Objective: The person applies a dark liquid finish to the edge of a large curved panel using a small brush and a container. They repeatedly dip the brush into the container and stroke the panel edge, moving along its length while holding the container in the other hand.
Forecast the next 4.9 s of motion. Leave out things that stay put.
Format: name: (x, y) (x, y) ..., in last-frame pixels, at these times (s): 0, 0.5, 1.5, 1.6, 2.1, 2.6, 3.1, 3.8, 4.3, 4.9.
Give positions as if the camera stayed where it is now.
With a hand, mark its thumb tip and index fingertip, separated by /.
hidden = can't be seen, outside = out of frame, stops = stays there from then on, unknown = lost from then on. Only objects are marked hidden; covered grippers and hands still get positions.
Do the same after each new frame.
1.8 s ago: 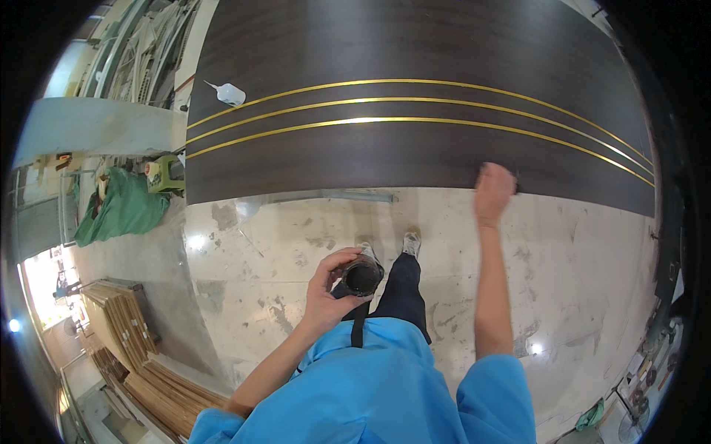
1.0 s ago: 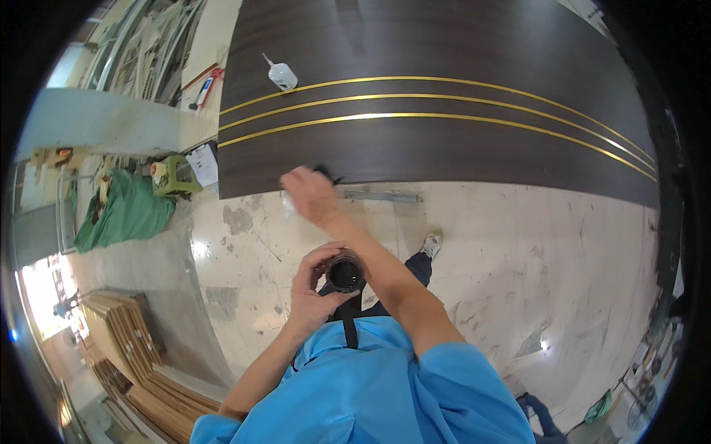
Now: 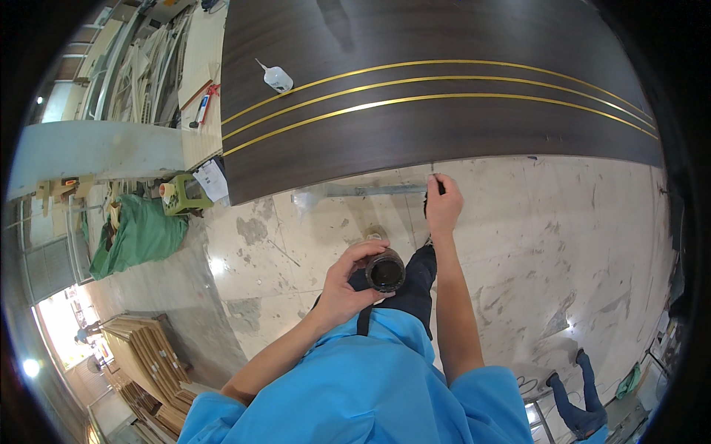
small jar of dark finish: (384, 272) (392, 271) (431, 231) (435, 234) (443, 242) (419, 224) (419, 239) (428, 239) (444, 238) (460, 238)
small thin brush: (432, 172) (457, 169) (457, 243) (457, 247) (459, 268) (465, 184) (457, 168) (490, 167) (491, 167) (466, 168)
black wiping cloth: (432, 196) (457, 193) (518, 247) (519, 250) (508, 264) (473, 211) (461, 190) (491, 186) (495, 185) (474, 185)
left hand: (390, 296)/(380, 251) (396, 296)/(389, 250) (423, 247)/(430, 213) (425, 249)/(436, 217) (433, 255)/(446, 224) (425, 248)/(415, 207) (424, 263)/(414, 220) (433, 261)/(425, 219) (448, 262)/(442, 218) (464, 260)/(457, 218)
right hand: (431, 178)/(433, 177) (451, 176)/(454, 176) (466, 258)/(467, 252) (467, 262)/(469, 259) (464, 274)/(468, 274) (466, 198)/(466, 196) (459, 178)/(460, 176) (484, 173)/(485, 174) (489, 173)/(490, 174) (473, 176)/(475, 176)

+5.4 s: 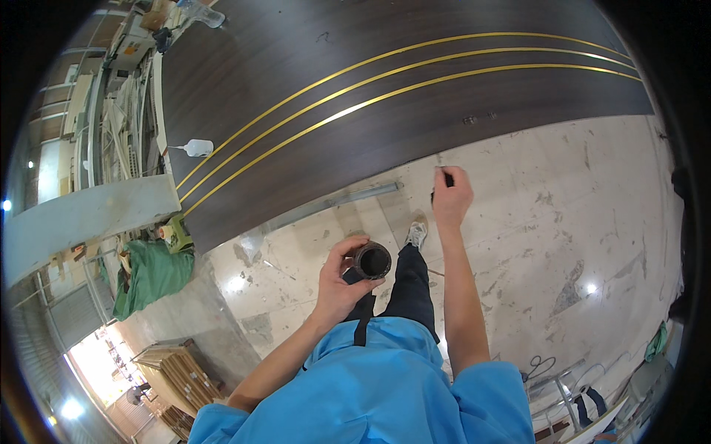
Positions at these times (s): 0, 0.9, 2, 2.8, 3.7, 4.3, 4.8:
small jar of dark finish: (372, 261) (408, 258) (456, 225) (509, 223) (518, 219) (529, 216) (535, 213)
small thin brush: (440, 163) (481, 148) (487, 149) (479, 150) (520, 139) (549, 133) (546, 132)
black wiping cloth: (446, 182) (483, 171) (496, 166) (490, 166) (528, 153) (554, 152) (553, 149)
left hand: (380, 281)/(364, 243) (414, 283)/(401, 241) (463, 252)/(453, 204) (515, 248)/(504, 202) (522, 246)/(514, 199) (532, 243)/(526, 195) (536, 240)/(531, 192)
right hand: (434, 171)/(437, 172) (474, 157)/(477, 159) (491, 156)/(492, 155) (486, 157)/(486, 155) (524, 144)/(525, 143) (547, 141)/(548, 140) (552, 138)/(553, 137)

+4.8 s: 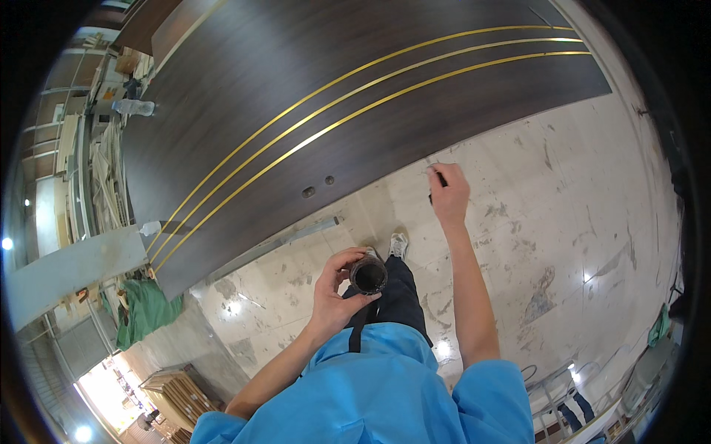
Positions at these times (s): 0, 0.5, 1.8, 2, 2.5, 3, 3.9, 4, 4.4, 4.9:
small jar of dark finish: (369, 275) hidden (381, 275) (380, 275) (385, 272) (380, 274) (362, 283) (354, 285) (312, 305) (257, 328)
small thin brush: (430, 164) (436, 160) (443, 155) (477, 140) (411, 171) (414, 170) hidden hidden hidden (252, 248)
black wiping cloth: (440, 182) (448, 181) (449, 179) (473, 171) (421, 190) (421, 191) (535, 117) (527, 120) (401, 160) (238, 244)
right hand: (437, 169)/(439, 168) (446, 166)/(447, 162) (450, 161)/(451, 157) (473, 151)/(474, 148) (414, 179)/(413, 176) (414, 179)/(416, 177) (504, 92)/(507, 87) (490, 100)/(493, 93) (361, 162)/(362, 155) (224, 262)/(221, 258)

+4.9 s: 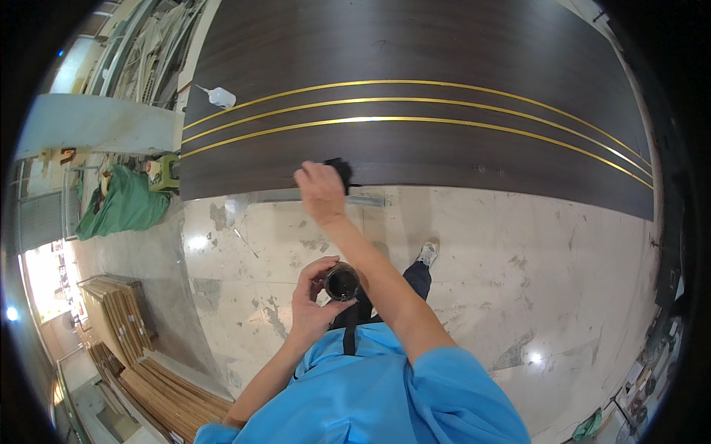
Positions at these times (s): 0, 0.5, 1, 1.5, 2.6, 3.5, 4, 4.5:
small jar of dark finish: (341, 282) (404, 277) (491, 277) (399, 284) (548, 261) (590, 250) (594, 262) (585, 255)
small thin brush: (354, 185) (374, 187) (394, 189) (414, 191) hidden (611, 256) (605, 272) (599, 273)
black wiping cloth: (340, 172) (486, 183) (594, 207) (404, 171) (591, 187) (624, 273) (636, 274) (627, 265)
left hand: (354, 305)/(334, 264) (408, 301)/(399, 260) (493, 300)/(491, 259) (415, 305)/(393, 264) (549, 280)/(547, 243) (581, 265)/(595, 234) (581, 273)/(602, 250) (577, 267)/(592, 241)
right hand: (306, 184)/(306, 176) (452, 172)/(454, 166) (580, 181)/(582, 177) (366, 177)/(365, 169) (586, 188)/(588, 183) (616, 266)/(619, 259) (609, 282)/(610, 275) (603, 278)/(605, 277)

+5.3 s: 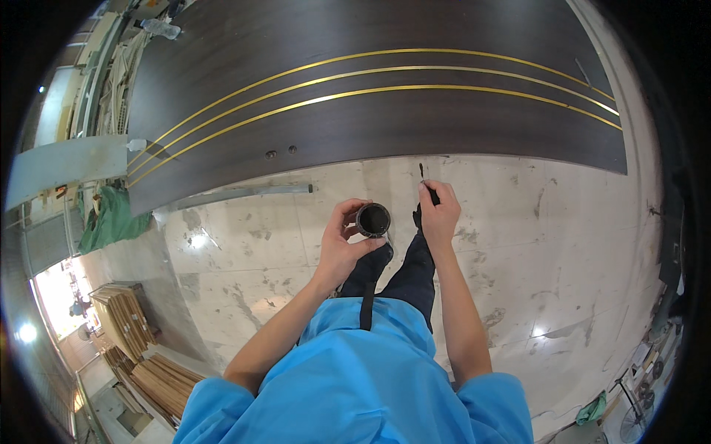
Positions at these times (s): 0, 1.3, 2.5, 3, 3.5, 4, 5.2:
small jar of dark finish: (373, 220) (377, 233) (393, 234) (395, 236) (402, 232) (414, 233) (422, 238)
small thin brush: (422, 174) (420, 165) (465, 162) (437, 161) (467, 162) (487, 162) (491, 161)
black wiping cloth: (425, 206) (425, 186) (462, 189) (440, 184) (470, 183) (482, 187) (483, 185)
left hand: (381, 244)/(365, 203) (382, 257)/(370, 214) (399, 260)/(389, 216) (400, 260)/(392, 216) (407, 259)/(399, 213) (417, 259)/(412, 212) (426, 266)/(421, 218)
right hand: (422, 186)/(425, 184) (423, 174)/(426, 173) (458, 171)/(462, 172) (437, 173)/(441, 173) (468, 170)/(473, 171) (484, 172)/(488, 174) (487, 169)/(492, 170)

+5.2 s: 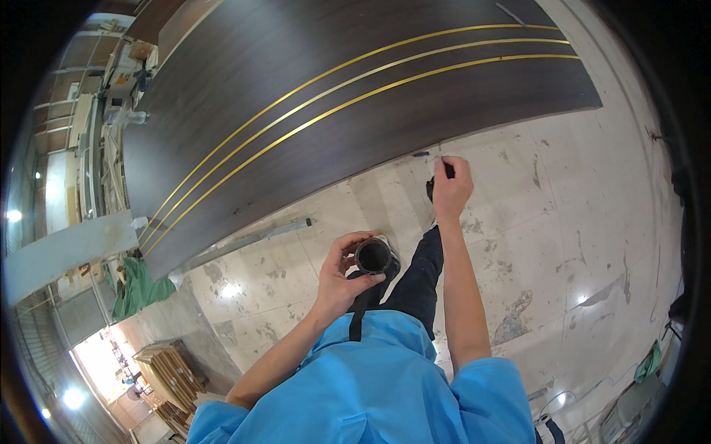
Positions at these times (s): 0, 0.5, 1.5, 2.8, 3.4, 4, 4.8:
small jar of dark finish: (372, 255) (384, 252) (404, 247) (424, 231) (420, 226) (422, 222) (433, 220)
small thin brush: (440, 152) (429, 157) (478, 141) (473, 148) (450, 151) (488, 142) (501, 138)
black wiping cloth: (439, 180) (436, 183) (475, 172) (479, 167) (461, 172) (487, 170) (497, 167)
left hand: (383, 281)/(366, 237) (393, 278)/(378, 232) (413, 270)/(398, 227) (433, 258)/(417, 210) (430, 254)/(415, 206) (432, 250)/(417, 202) (442, 248)/(428, 199)
right hand: (438, 161)/(444, 161) (436, 162)/(438, 159) (473, 153)/(474, 150) (473, 157)/(475, 154) (461, 161)/(461, 157) (489, 152)/(489, 149) (499, 148)/(500, 146)

